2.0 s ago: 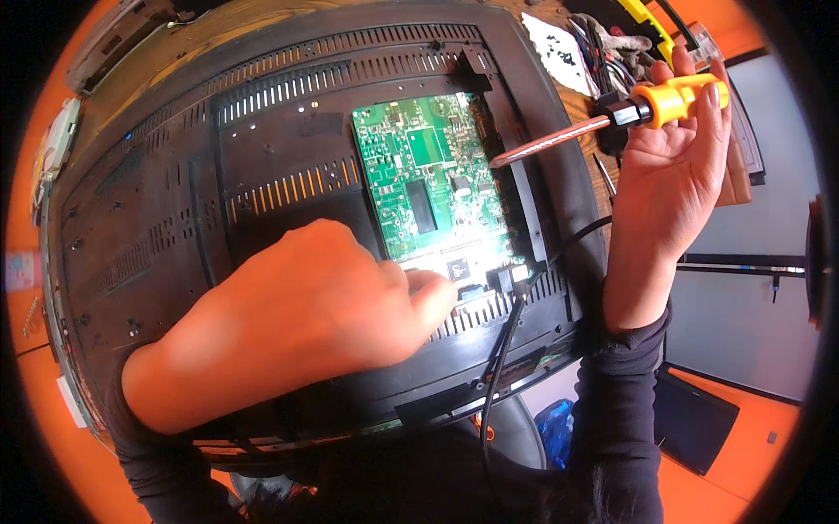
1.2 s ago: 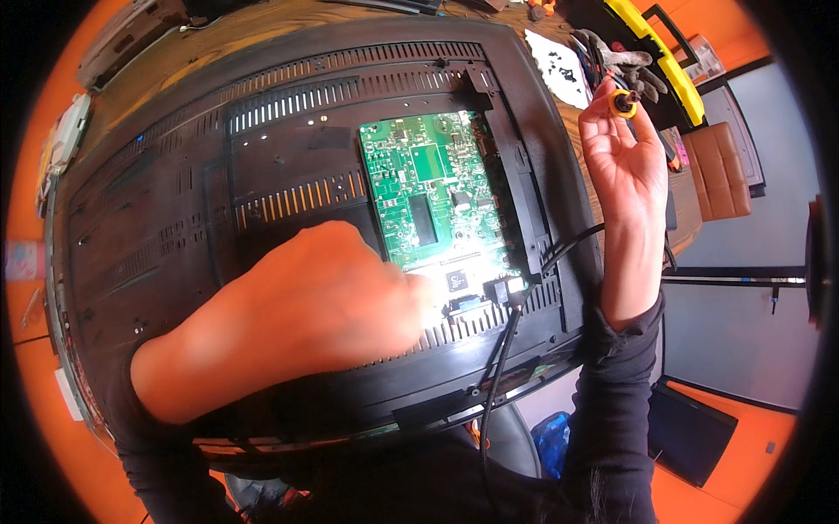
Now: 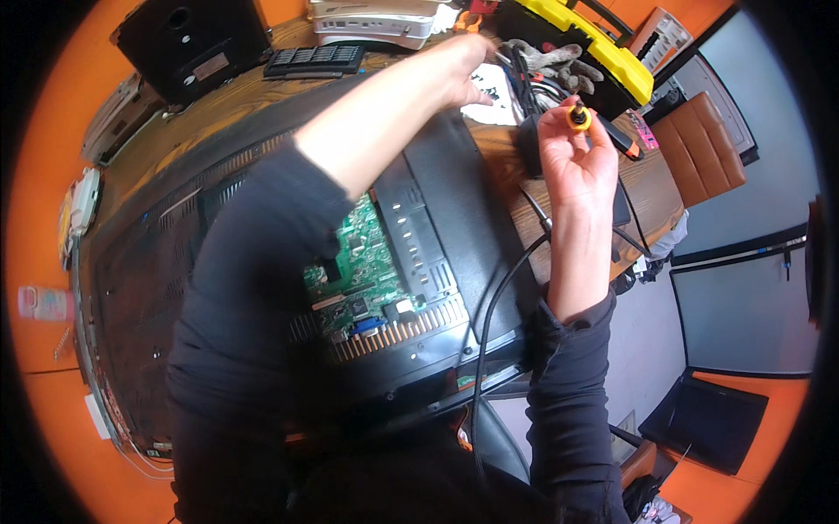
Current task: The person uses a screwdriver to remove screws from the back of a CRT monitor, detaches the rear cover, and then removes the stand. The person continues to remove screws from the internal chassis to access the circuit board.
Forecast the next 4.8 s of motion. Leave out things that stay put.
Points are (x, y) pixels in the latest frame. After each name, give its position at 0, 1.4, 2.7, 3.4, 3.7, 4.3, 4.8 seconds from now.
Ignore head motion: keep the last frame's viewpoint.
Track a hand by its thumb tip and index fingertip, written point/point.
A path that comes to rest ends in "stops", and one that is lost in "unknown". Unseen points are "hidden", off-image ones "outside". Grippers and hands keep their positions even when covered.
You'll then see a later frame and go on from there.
orange-handled screwdriver: (579, 118) (493, 127) (495, 283) (462, 299) (450, 278) (446, 293) (469, 290)
left hand: (491, 44)/(483, 52) (323, 246)/(308, 188) unknown
right hand: (590, 112)/(573, 101) (523, 86)/(549, 42) (537, 279)/(622, 200) (481, 287)/(579, 211) (455, 264)/(541, 154) (482, 294)/(544, 203) (529, 312)/(591, 204)

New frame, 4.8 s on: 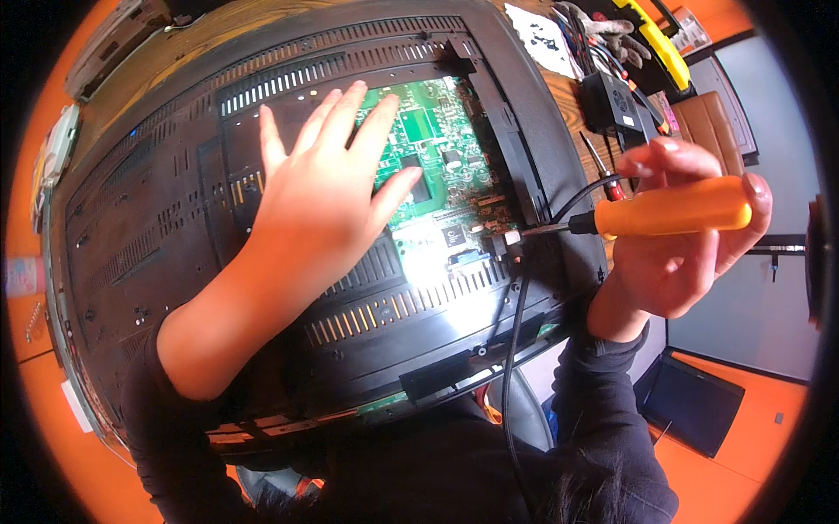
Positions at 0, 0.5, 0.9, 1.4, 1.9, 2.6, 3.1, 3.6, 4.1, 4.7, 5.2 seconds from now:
orange-handled screwdriver: (634, 216) (635, 194) (634, 206) (633, 197) (633, 194) (640, 209) (644, 223) (640, 205) (656, 205) (643, 206) (642, 204)
left hand: (395, 170)/(385, 99) (375, 170)/(381, 102) (373, 168)/(380, 102) unknown
right hand: (704, 239)/(754, 157) (703, 205)/(753, 138) (689, 227)/(751, 146) (708, 218)/(741, 145) (723, 211)/(734, 125) (719, 225)/(749, 141) (718, 268)/(755, 179) (708, 212)/(745, 152) (724, 199)/(741, 160) (721, 205)/(750, 164) (719, 204)/(751, 166)

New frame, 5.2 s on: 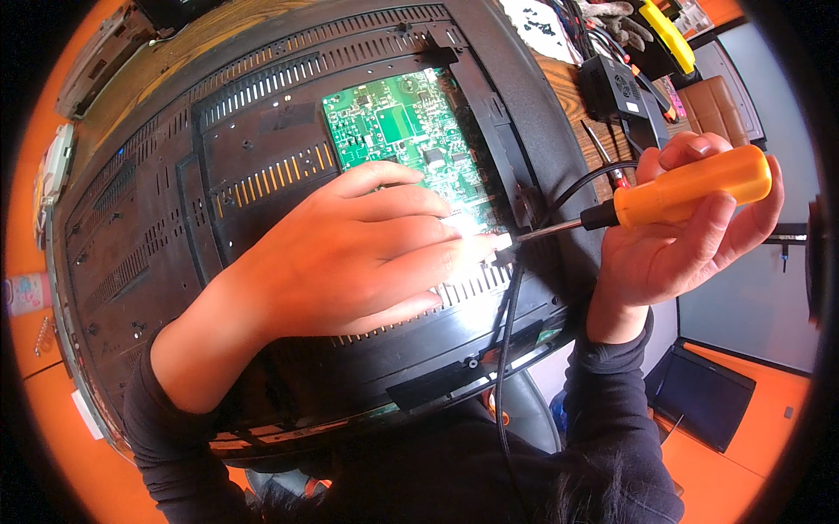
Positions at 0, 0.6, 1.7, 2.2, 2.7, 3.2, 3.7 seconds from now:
right hand: (736, 202)/(768, 157) (741, 203)/(769, 172) (735, 221)/(773, 146) (737, 232)/(779, 161) (705, 194)/(762, 125) (688, 249)/(785, 133) (715, 204)/(766, 132)

